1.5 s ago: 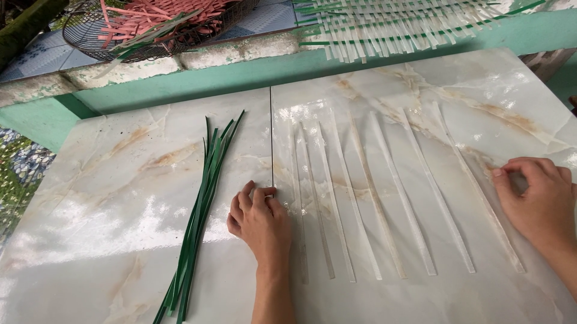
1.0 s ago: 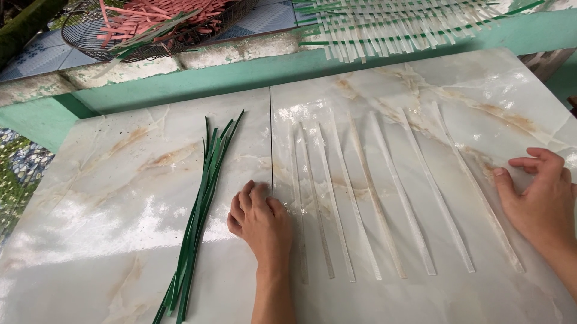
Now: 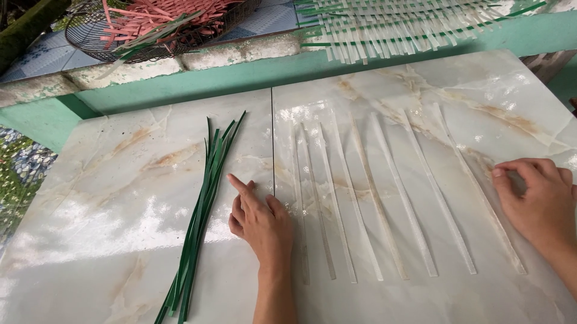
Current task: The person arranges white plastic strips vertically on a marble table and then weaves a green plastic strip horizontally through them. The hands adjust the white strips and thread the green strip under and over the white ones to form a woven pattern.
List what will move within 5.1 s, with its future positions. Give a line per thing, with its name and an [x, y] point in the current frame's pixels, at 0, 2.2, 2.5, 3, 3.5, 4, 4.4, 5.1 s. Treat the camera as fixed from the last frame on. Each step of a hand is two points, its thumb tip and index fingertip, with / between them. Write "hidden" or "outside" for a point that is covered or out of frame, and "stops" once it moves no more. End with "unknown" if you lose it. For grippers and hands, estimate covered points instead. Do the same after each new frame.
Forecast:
green plastic strip: hidden [191, 225] [189, 222] [217, 279] [388, 318] [366, 311] [382, 316] [405, 319]
left hand: [267, 204]/[230, 179] [197, 214]/[200, 218] [188, 214]/[195, 216] [237, 252]/[245, 230] [379, 313]/[369, 306] [382, 322]/[377, 311] outside/[383, 316] [301, 282]/[302, 248]

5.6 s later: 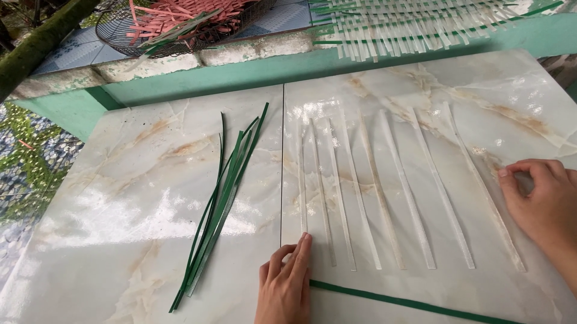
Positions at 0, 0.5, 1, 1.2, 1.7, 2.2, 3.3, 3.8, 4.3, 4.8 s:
green plastic strip: [399, 302] [399, 302] [399, 302] [399, 302] [399, 302] [399, 302] [399, 302] [399, 302] [408, 295] [413, 282]
left hand: [306, 269]/[307, 235] [298, 268]/[301, 234] [300, 254]/[304, 224] [299, 255]/[304, 225] [325, 256]/[330, 245] [325, 259]/[330, 248] [299, 252]/[303, 234] [301, 253]/[301, 231] [393, 300]/[393, 301] [396, 294]/[399, 289]

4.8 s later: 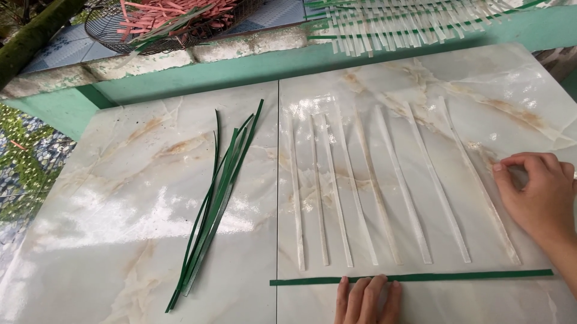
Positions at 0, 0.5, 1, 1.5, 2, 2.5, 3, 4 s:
left hand: [393, 289]/[396, 284] [389, 281]/[396, 280] [385, 281]/[396, 278] [387, 285]/[398, 280] [401, 297]/[402, 286] [411, 298]/[386, 246] [417, 297]/[394, 235] [422, 299]/[392, 238]

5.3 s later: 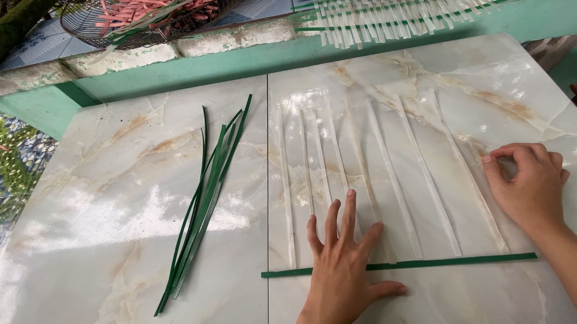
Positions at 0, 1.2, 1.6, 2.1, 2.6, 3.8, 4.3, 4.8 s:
left hand: [410, 292]/[381, 233] [388, 285]/[359, 217] [388, 284]/[364, 214] [389, 284]/[364, 213] [389, 285]/[364, 214] [382, 297]/[362, 273] [392, 320]/[381, 287] [391, 317]/[378, 288]

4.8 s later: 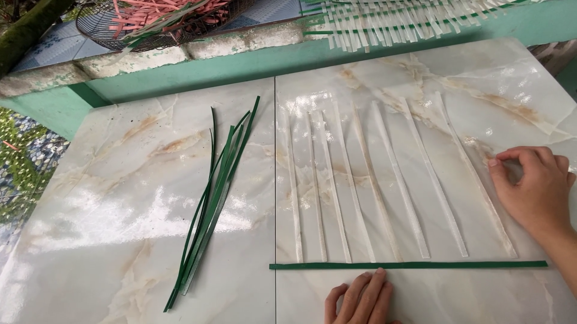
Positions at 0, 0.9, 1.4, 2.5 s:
left hand: [399, 316]/[386, 288] [382, 299]/[381, 296] [376, 291]/[375, 291] [382, 292]/[380, 290]
right hand: [493, 165]/[501, 164] outside [507, 271]/[556, 211] [517, 260]/[554, 212]

